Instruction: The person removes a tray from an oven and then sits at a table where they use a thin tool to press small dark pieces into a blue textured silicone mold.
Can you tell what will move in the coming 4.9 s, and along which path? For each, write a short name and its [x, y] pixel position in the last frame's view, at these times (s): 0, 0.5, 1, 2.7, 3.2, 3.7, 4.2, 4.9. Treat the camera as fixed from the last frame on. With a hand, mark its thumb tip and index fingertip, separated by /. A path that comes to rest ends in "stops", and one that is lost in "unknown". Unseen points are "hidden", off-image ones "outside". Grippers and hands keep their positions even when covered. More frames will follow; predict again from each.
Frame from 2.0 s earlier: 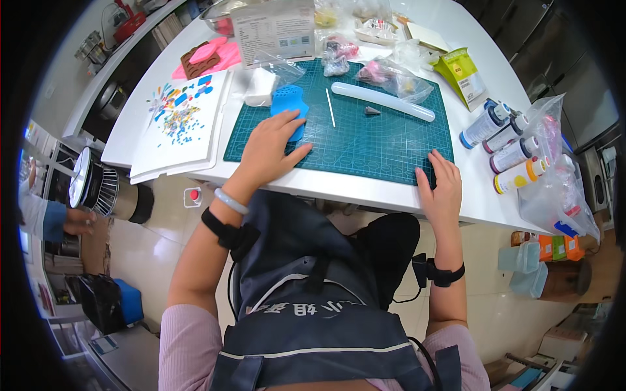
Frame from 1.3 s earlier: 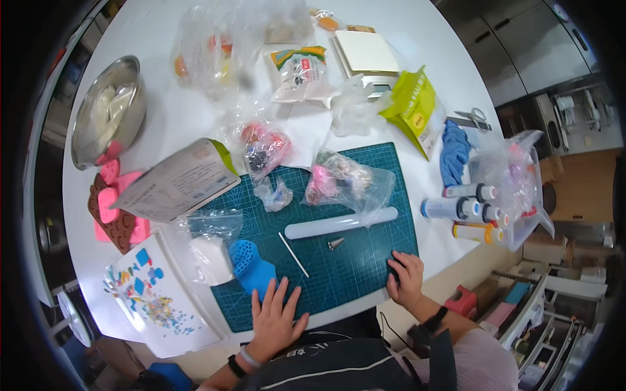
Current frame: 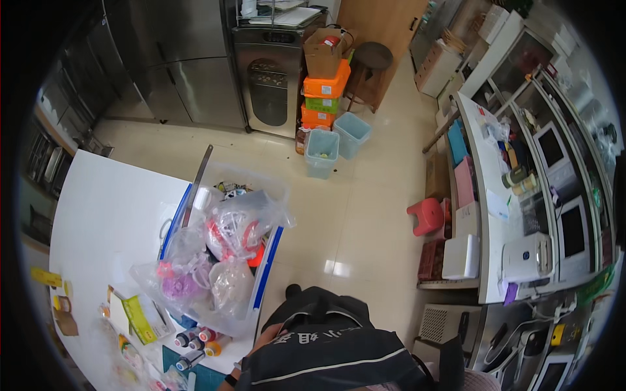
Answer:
steel oven door with window: [269, 92] [269, 92] [269, 92] [269, 92] [269, 92] [269, 92] [272, 75] [240, 71]
right hand: [387, 342]/[393, 342] [436, 271]/[440, 273] [423, 245]/[424, 246] [311, 82]/[309, 82] [309, 76]/[310, 84] [304, 83]/[309, 91] [299, 75]/[303, 73] [287, 77]/[287, 77]

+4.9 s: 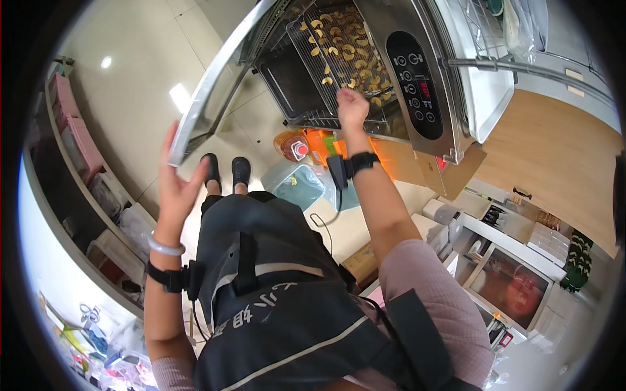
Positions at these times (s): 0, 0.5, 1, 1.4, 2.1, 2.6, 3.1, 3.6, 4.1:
steel oven door with window: [217, 83] [189, 81] [202, 73] [202, 73] [202, 73] [196, 78] [189, 57] [177, 61] [181, 60]
yellow dried fruit slice: hidden [350, 85] [328, 148] hidden hidden hidden hidden hidden hidden
left hand: [205, 158]/[177, 122] [155, 171]/[133, 158] [201, 193]/[200, 184] [222, 195]/[222, 185] [206, 202]/[205, 192] [151, 184]/[137, 162] [146, 181]/[132, 164] [146, 178]/[131, 160] [150, 180]/[128, 170]
right hand: [337, 89]/[339, 86] [348, 84]/[349, 88] [323, 153]/[321, 146] outside [321, 209]/[314, 205] [334, 96]/[336, 93] [375, 74]/[379, 78] [381, 80]/[387, 75] [372, 77]/[377, 77]

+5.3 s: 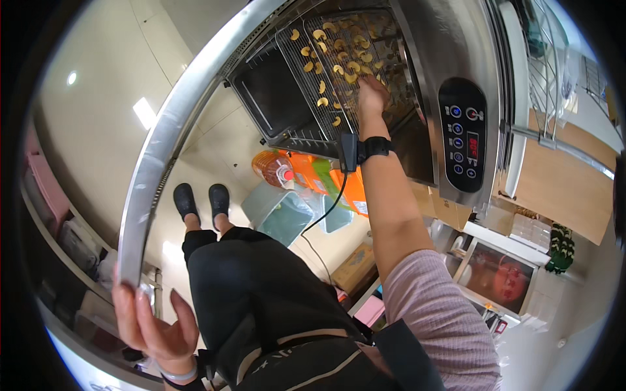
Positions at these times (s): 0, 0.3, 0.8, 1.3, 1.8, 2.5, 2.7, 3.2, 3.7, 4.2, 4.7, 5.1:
steel oven door with window: [168, 132] [252, 105] [307, 88] [337, 79] [330, 64] [310, 59] [304, 60] [295, 90] stops
left hand: [161, 290]/[131, 284] [229, 306]/[219, 281] [355, 237]/[340, 188] [419, 187]/[398, 158] [421, 176]/[415, 165] [422, 171]/[413, 164] [422, 170]/[414, 166] [424, 177]/[413, 167] [229, 227]/[229, 195] [179, 265]/[177, 249] [142, 262]/[141, 256] [132, 250]/[133, 245]
right hand: [356, 75]/[359, 77] [348, 138]/[354, 130] [379, 169]/[384, 161] [365, 163]/[368, 144] [359, 165]/[362, 157] [359, 166]/[356, 164] [357, 163]/[355, 161] [353, 161]/[353, 160] [360, 177]/[357, 186] [432, 131]/[394, 134] [444, 134]/[402, 142] [458, 147]/[417, 157]

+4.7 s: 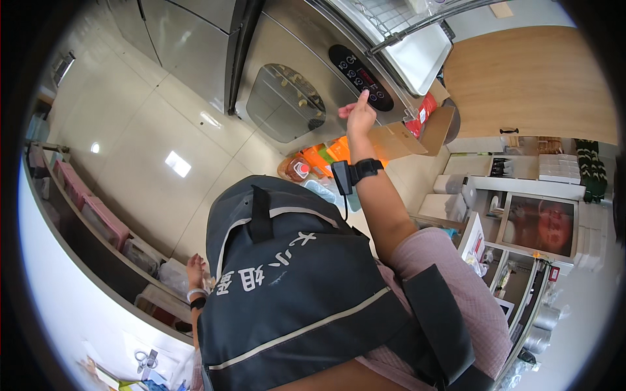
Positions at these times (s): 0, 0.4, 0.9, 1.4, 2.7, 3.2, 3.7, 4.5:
left hand: [198, 252]/[198, 250] [189, 245]/[190, 243] [202, 255]/[203, 253] [259, 295]/[268, 294] [356, 364]/[355, 363] [331, 369]/[331, 368] [313, 386]/[315, 382] outside
right hand: [370, 87]/[347, 106] [383, 90]/[361, 111] [300, 160]/[306, 163] [290, 172]/[296, 171] [267, 339]/[264, 333] [254, 374]/[252, 369] outside outside

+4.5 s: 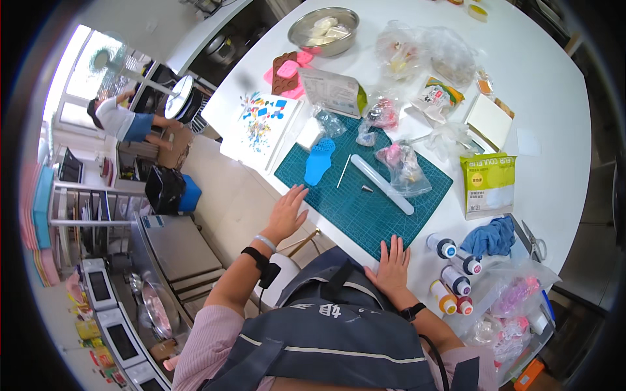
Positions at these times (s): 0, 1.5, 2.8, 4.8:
left hand: [304, 209]/[305, 188] [303, 191]/[313, 175] [300, 195]/[310, 179] [312, 182]/[316, 168]
right hand: [367, 265]/[385, 240] [322, 269]/[323, 271] [349, 284]/[347, 284] [371, 183]/[381, 170]

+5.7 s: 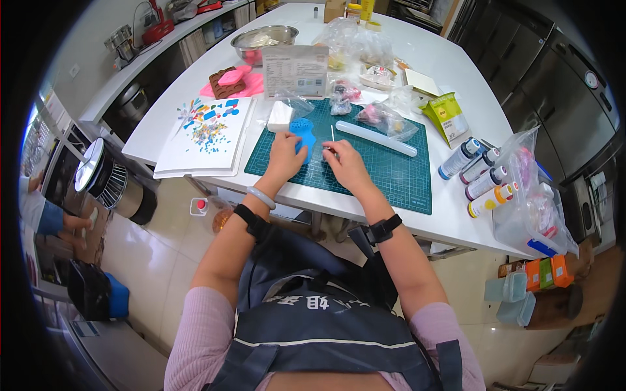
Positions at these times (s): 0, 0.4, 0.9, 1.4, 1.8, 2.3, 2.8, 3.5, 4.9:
blue perforated fondant sheet: [303, 137] [302, 138] [323, 165] [337, 170] [331, 159] [333, 160] [330, 160] [330, 160] [341, 163]
small metal piping tip: [330, 149] [340, 149] [352, 150] [355, 142] [353, 142] [345, 154] [344, 155] [347, 158] [263, 134]
left hand: [305, 146]/[299, 136] [298, 141]/[298, 133] [310, 162]/[307, 157] [328, 168]/[333, 155] [351, 182]/[349, 157] [340, 183]/[339, 167] [340, 184]/[338, 168] [338, 183]/[339, 167] [269, 137]/[264, 130]
right hand: [326, 149]/[326, 143] [335, 150]/[339, 144] [342, 145]/[348, 142] [351, 141]/[354, 132] [349, 141]/[353, 132] [346, 154]/[344, 145] [344, 156]/[343, 147] [341, 159]/[344, 150] [346, 134]/[341, 132]

